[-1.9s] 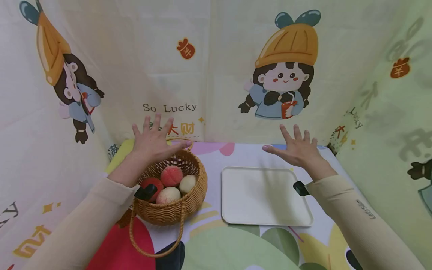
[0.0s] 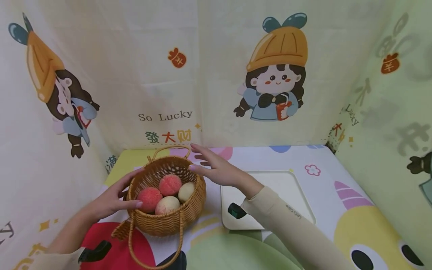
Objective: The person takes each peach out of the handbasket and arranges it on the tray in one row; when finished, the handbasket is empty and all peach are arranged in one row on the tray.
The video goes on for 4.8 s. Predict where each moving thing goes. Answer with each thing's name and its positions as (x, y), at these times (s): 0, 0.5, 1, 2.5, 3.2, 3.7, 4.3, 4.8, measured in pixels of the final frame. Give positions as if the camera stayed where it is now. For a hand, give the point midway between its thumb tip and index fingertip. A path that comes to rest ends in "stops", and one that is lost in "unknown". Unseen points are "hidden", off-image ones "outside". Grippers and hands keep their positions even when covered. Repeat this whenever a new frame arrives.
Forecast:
pink and cream peach: (167, 206) (167, 206) (165, 207) (236, 167) (235, 189) stops
right hand: (190, 156) (157, 174) (163, 208) (235, 163) (236, 190) (233, 191) (170, 173) (143, 190)

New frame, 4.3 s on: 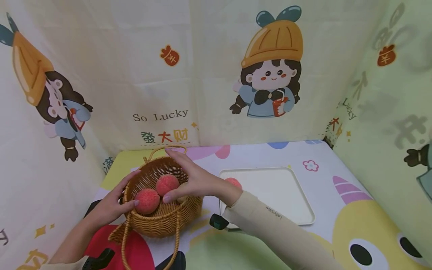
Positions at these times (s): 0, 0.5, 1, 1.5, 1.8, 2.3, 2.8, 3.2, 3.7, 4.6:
reddish-pink peach: (147, 202) (147, 202) (146, 205) (153, 210) (155, 211) (164, 175) (231, 165) (259, 181) (257, 187) hidden
right hand: (165, 174) (139, 192) (144, 206) (148, 210) (149, 213) (160, 174) (230, 158) (257, 175) (257, 189) (211, 178)

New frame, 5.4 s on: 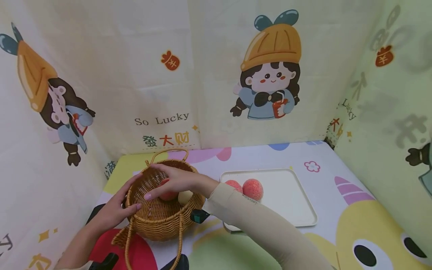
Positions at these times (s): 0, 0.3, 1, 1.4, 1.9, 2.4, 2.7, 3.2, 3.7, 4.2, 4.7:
pink and cream peach: (168, 191) (168, 191) (166, 195) (161, 206) (160, 207) (159, 212) (158, 196) (206, 170) (259, 168) (276, 187) (275, 189)
right hand: (146, 180) (148, 185) (161, 195) (156, 205) (155, 206) (154, 215) (156, 200) (200, 171) (254, 169) (274, 189) (273, 191)

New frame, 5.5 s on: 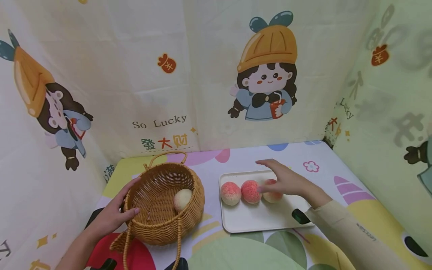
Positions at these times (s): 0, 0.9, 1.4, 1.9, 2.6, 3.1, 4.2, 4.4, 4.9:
pale cream peach with pink blush: (183, 200) (183, 200) hidden hidden (172, 209) (157, 188) (272, 165) (291, 165) (296, 187)
right hand: (256, 179) (150, 185) (162, 196) (159, 205) (168, 212) (153, 188) (272, 159) (289, 161) (294, 188)

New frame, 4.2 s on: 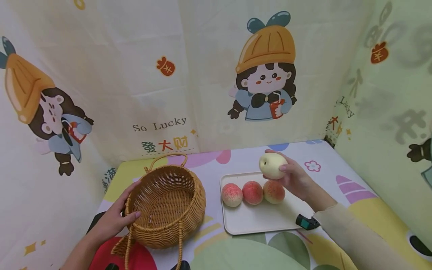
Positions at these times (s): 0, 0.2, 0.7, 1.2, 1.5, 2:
pale cream peach with pink blush: (273, 166) (292, 165) (297, 187) (294, 189) stops
right hand: (272, 159) (289, 161) (295, 188) (293, 190) stops

